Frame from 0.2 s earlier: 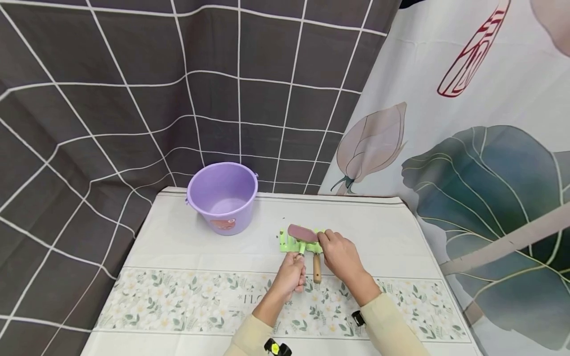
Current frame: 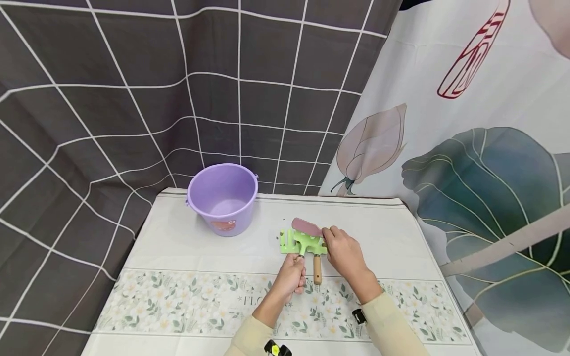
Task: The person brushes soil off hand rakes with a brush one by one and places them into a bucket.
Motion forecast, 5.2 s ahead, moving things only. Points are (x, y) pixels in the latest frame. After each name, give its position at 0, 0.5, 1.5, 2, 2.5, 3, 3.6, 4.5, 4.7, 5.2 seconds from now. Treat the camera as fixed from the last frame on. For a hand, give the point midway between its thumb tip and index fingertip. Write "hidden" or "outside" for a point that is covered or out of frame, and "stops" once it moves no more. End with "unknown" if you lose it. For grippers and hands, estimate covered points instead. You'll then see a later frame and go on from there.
pink brush: (314, 230) (310, 242) (330, 225) (341, 233) (346, 238) (346, 235) (330, 240) (322, 237) (323, 234) (330, 228)
green T-shaped hand rake with wooden handle: (301, 253) (301, 253) (300, 252) (297, 250) (288, 247) (285, 246) (288, 251) (294, 254) stops
left hand: (307, 259) (307, 259) (305, 258) (301, 255) (293, 250) (289, 248) (294, 256) (301, 260) stops
right hand: (328, 236) (323, 244) (343, 233) (353, 241) (357, 248) (357, 245) (341, 246) (334, 242) (336, 240) (342, 234)

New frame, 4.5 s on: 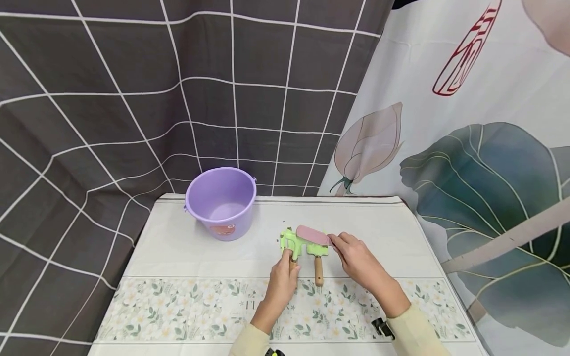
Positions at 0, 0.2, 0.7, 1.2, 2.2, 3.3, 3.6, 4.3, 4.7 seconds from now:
pink brush: (322, 238) (323, 236) (330, 229) (326, 239) (325, 234) (316, 230) (319, 227) (316, 235) (318, 229)
right hand: (334, 243) (336, 241) (342, 234) (339, 245) (338, 239) (328, 233) (330, 231) (330, 238) (332, 233)

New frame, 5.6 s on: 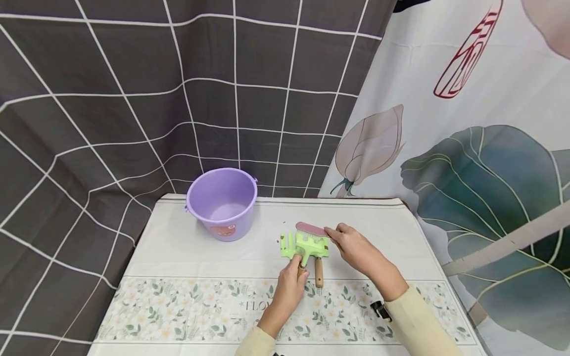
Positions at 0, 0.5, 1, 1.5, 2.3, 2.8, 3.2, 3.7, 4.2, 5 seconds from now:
pink brush: (319, 231) (321, 231) (326, 236) (338, 235) (352, 250) (356, 253) (356, 257) (355, 261) stops
green T-shaped hand rake with wooden handle: (304, 263) (303, 262) (300, 263) (296, 260) (275, 254) (258, 244) (244, 234) (223, 217) (207, 206) (214, 198)
left hand: (311, 267) (309, 266) (308, 267) (303, 265) (283, 260) (265, 251) (250, 241) (225, 225) (207, 212) (211, 210)
right hand: (332, 236) (334, 235) (338, 240) (351, 241) (365, 256) (370, 261) (368, 266) (368, 269) stops

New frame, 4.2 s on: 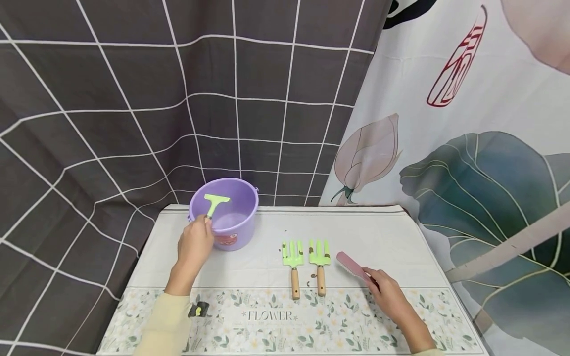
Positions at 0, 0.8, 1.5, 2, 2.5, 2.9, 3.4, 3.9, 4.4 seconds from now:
green T-shaped hand rake with wooden handle: (209, 215) (216, 206) (224, 215) (224, 221) (225, 222) (224, 212) stops
left hand: (209, 220) (213, 218) (221, 212) (221, 213) (225, 214) (225, 203) (228, 198) (235, 207) (248, 231)

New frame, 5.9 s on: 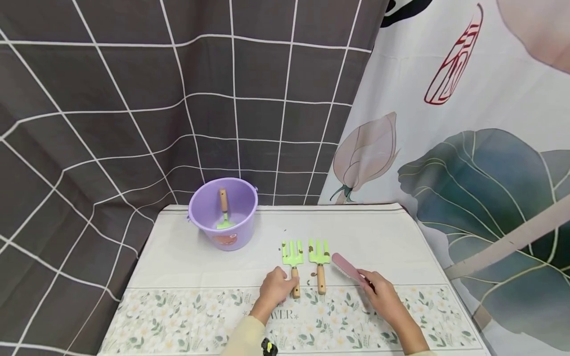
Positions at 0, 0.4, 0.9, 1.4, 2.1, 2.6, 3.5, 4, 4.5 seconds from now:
pink brush: (351, 270) (351, 270) (349, 268) (348, 258) (344, 244) (345, 237) (327, 239) stops
green fork-shaped hand rake with wooden handle: (294, 266) (294, 267) (290, 263) (289, 260) (295, 249) (298, 248) (302, 247) stops
left hand: (296, 280) (299, 286) (294, 278) (293, 273) (301, 257) (304, 256) (308, 255) stops
right hand: (364, 278) (364, 278) (363, 275) (361, 266) (355, 250) (356, 243) (338, 242) stops

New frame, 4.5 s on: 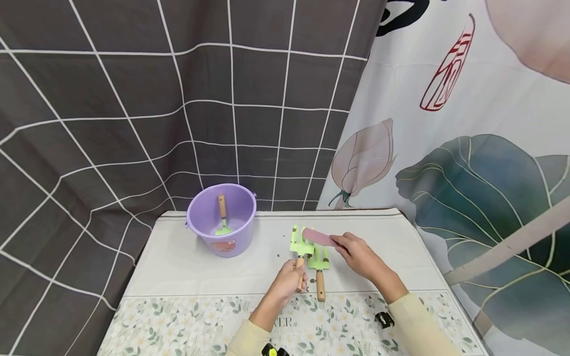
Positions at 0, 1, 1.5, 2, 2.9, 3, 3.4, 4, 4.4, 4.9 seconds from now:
pink brush: (326, 240) (328, 234) (323, 244) (310, 250) (314, 236) (314, 236) (308, 247) (312, 238) (312, 233) (310, 246)
right hand: (337, 244) (338, 238) (332, 246) (321, 252) (323, 239) (323, 238) (318, 249) (321, 240) (321, 237) (320, 247)

